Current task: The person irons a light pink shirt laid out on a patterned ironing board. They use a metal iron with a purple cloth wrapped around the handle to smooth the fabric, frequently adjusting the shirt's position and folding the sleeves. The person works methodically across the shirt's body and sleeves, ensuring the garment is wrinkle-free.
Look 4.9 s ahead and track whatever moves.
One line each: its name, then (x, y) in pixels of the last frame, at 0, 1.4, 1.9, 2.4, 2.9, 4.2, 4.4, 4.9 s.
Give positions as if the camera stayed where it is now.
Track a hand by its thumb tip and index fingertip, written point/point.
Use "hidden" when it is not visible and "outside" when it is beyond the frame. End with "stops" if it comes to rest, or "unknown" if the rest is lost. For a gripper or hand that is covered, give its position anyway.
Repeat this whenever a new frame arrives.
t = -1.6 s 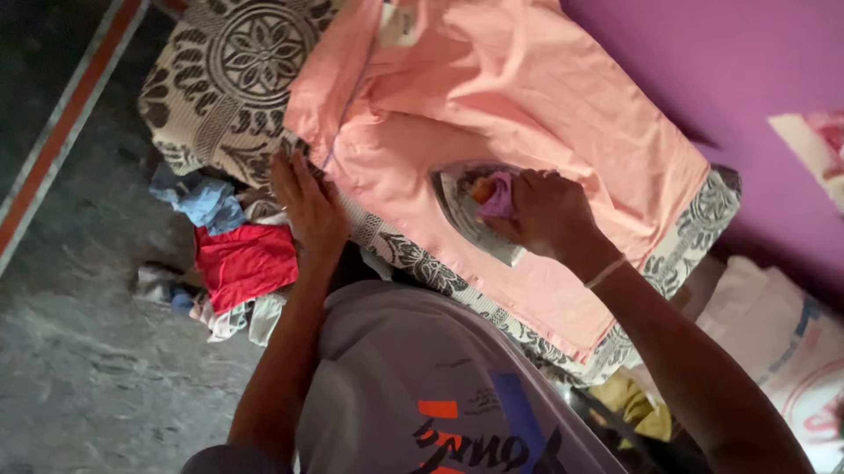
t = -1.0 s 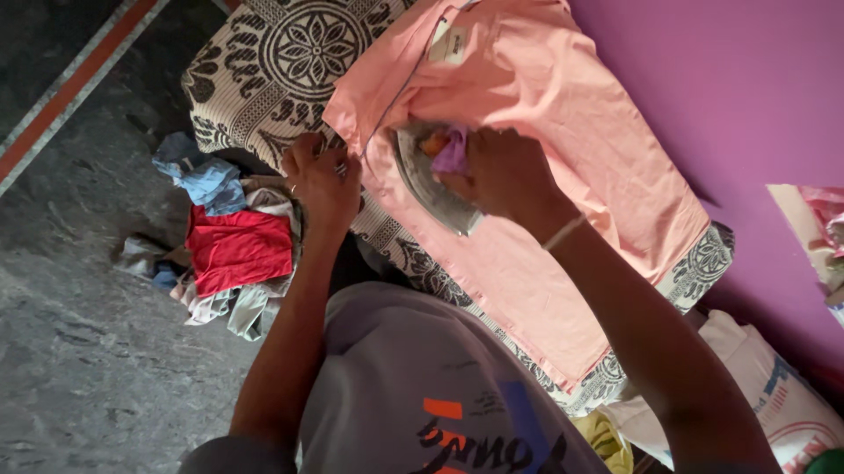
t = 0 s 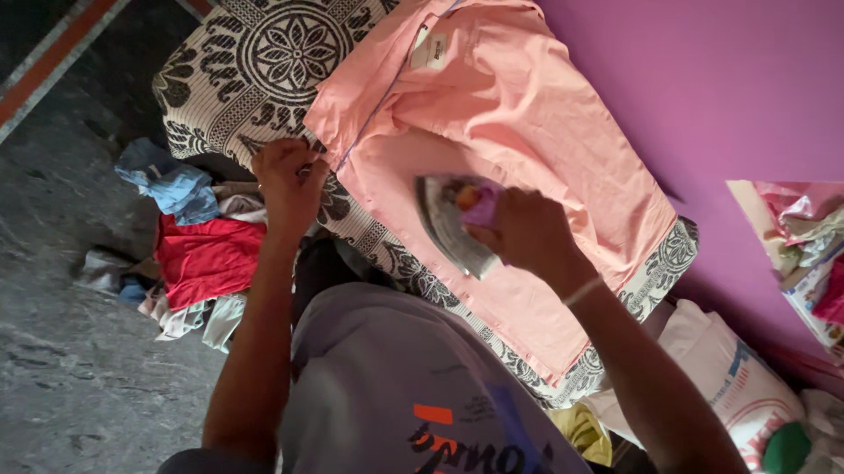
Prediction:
metal iron with purple cloth on handle: (460, 220) (510, 197) (532, 214) (555, 226) (548, 227) (679, 416) (648, 393) (617, 368)
left hand: (323, 165)/(315, 160) (335, 165)/(326, 166) (336, 158)/(326, 162) (333, 163)/(324, 165) (327, 163)/(319, 162) (281, 135)/(269, 128) (296, 150)/(287, 139) (299, 168)/(295, 146)
right hand: (463, 229)/(502, 215) (514, 198)/(548, 199) (529, 213)/(558, 220) (558, 222)/(580, 234) (542, 235)/(567, 238) (668, 422)/(674, 435) (634, 400)/(637, 410) (604, 374)/(611, 386)

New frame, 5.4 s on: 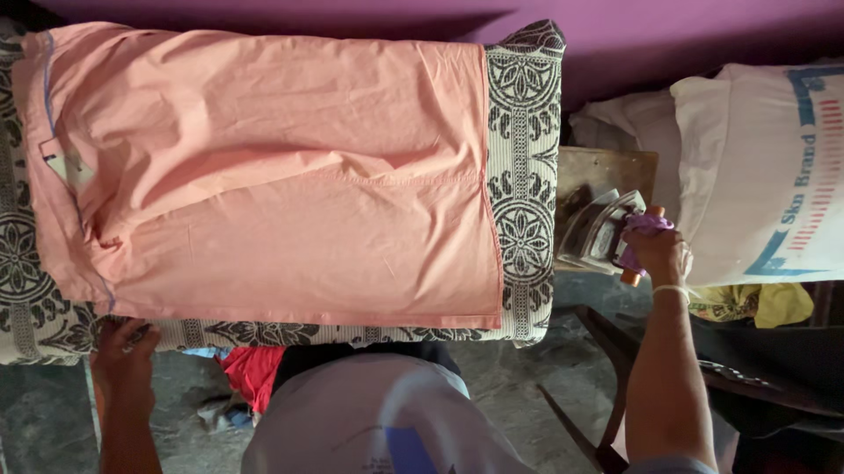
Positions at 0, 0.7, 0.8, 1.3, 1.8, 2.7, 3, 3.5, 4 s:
metal iron with purple cloth on handle: (609, 234) (600, 258) stops
light pink shirt: (270, 182) (270, 182) (332, 183) (321, 189) (262, 214) (153, 293) (209, 205) (218, 175) (244, 180)
left hand: (158, 333)/(140, 320) (164, 288)/(142, 290) (170, 289)/(142, 288) (155, 286)/(156, 297) (26, 301)/(6, 300) outside outside (6, 262)/outside (106, 308)/(78, 295)
right hand: (625, 236)/(652, 238) (513, 271)/(539, 256) (517, 266)/(545, 256) (538, 257)/(546, 258) (566, 275)/(583, 257) (581, 418)/(576, 407) (607, 257)/(598, 255) (516, 200)/(525, 184) (468, 235)/(469, 236)

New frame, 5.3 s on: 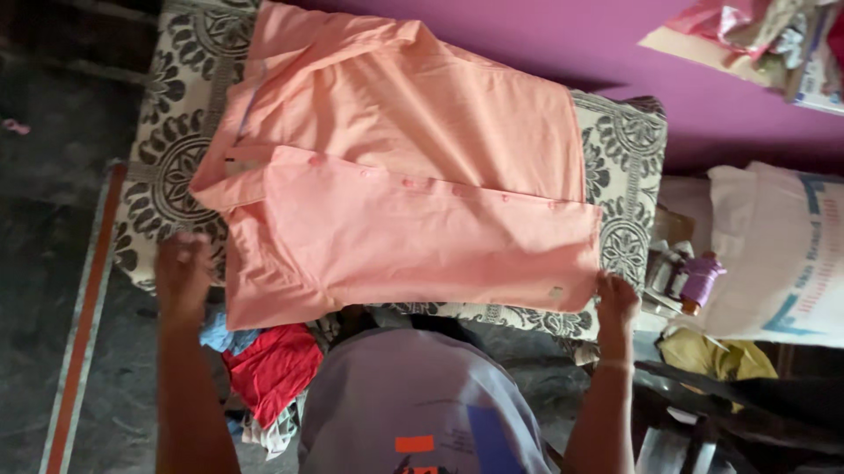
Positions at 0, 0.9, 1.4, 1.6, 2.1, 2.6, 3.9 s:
light pink shirt: (402, 184) (408, 200) (415, 199) (418, 202) (412, 199) (407, 200) (405, 210)
left hand: (204, 241)/(198, 240) (233, 196)/(230, 191) (220, 162)/(214, 163) (177, 160)/(229, 165) (137, 229)/(130, 233) (240, 174)/(185, 150) (266, 264)/(240, 257)
right hand: (602, 273)/(599, 279) (570, 147)/(574, 144) (601, 154)/(601, 148) (598, 153)/(602, 145) (600, 143)/(602, 139) (586, 174)/(597, 175) (599, 227)/(605, 225)

